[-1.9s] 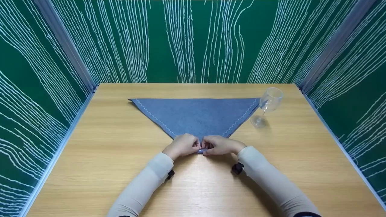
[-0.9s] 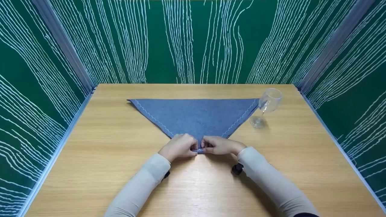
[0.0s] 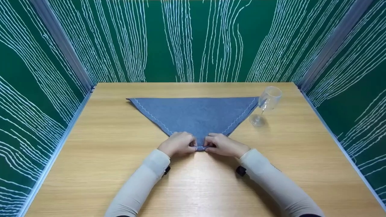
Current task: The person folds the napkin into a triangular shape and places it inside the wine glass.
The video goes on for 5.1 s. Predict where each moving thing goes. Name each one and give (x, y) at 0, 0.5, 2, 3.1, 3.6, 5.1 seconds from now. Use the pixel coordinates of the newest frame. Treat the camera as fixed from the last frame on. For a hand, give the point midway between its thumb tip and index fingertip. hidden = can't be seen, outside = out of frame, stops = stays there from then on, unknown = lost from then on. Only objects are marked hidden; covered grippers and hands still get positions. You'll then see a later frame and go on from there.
right hand: (213, 148) (213, 145) (213, 140) (214, 146) (215, 147) (216, 149)

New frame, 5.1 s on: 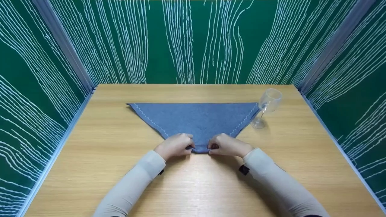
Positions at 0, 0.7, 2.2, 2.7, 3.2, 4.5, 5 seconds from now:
right hand: (216, 151) (216, 148) (216, 139) (216, 143) (216, 145) (216, 144) (218, 149)

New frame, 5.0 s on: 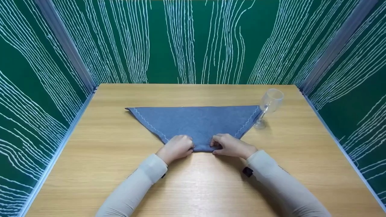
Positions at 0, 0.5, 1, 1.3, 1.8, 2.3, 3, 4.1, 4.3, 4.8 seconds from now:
left hand: (198, 148) (201, 145) (201, 143) (200, 143) (200, 141) (200, 140) (199, 138) (200, 144) (199, 145) (198, 147)
right hand: (219, 149) (220, 148) (220, 147) (219, 147) (219, 142) (218, 138) (219, 137) (221, 142) stops

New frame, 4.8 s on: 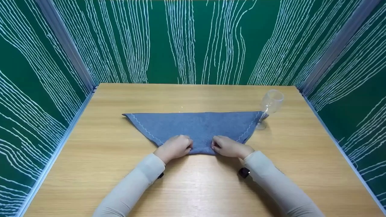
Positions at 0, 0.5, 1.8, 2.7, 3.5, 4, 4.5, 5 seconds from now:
left hand: (198, 148) (198, 152) (195, 144) (196, 144) (196, 140) (197, 139) (197, 138) (197, 142)

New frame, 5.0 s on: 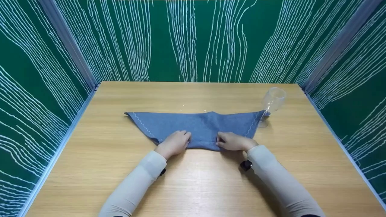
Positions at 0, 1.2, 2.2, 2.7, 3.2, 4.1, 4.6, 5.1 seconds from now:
blue cloth napkin: (200, 128) (199, 132) (200, 131) (200, 131) (200, 131) (199, 130) (199, 133) (199, 136)
left hand: (198, 140) (196, 150) (195, 143) (197, 142) (197, 140) (195, 139) (194, 139) (195, 143)

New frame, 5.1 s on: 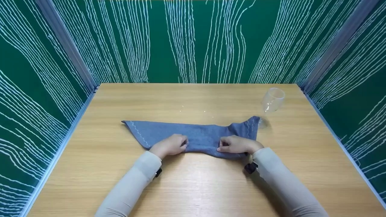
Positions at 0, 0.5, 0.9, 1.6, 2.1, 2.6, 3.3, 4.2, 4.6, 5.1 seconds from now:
right hand: (227, 149) (231, 149) (233, 154) (237, 153) (237, 144) (238, 142) (239, 142) (238, 142) (237, 141) (233, 144)

